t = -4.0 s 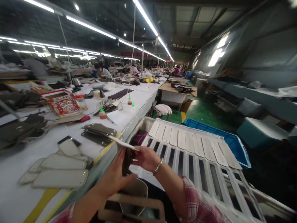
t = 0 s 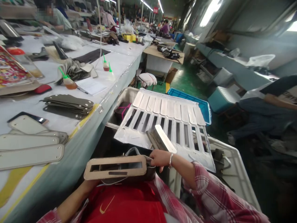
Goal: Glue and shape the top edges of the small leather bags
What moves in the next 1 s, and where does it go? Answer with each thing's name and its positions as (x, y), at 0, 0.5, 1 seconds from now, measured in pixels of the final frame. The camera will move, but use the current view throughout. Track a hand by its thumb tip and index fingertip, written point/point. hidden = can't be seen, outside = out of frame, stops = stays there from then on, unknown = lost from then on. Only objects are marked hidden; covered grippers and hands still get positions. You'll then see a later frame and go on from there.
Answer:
right hand: (155, 165)/(153, 167) (155, 169)/(153, 168) (136, 162)/(134, 162)

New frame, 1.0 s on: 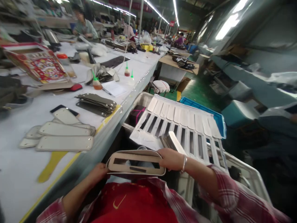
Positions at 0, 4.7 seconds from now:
small leather bag with tan slotted top: (136, 164) (169, 181)

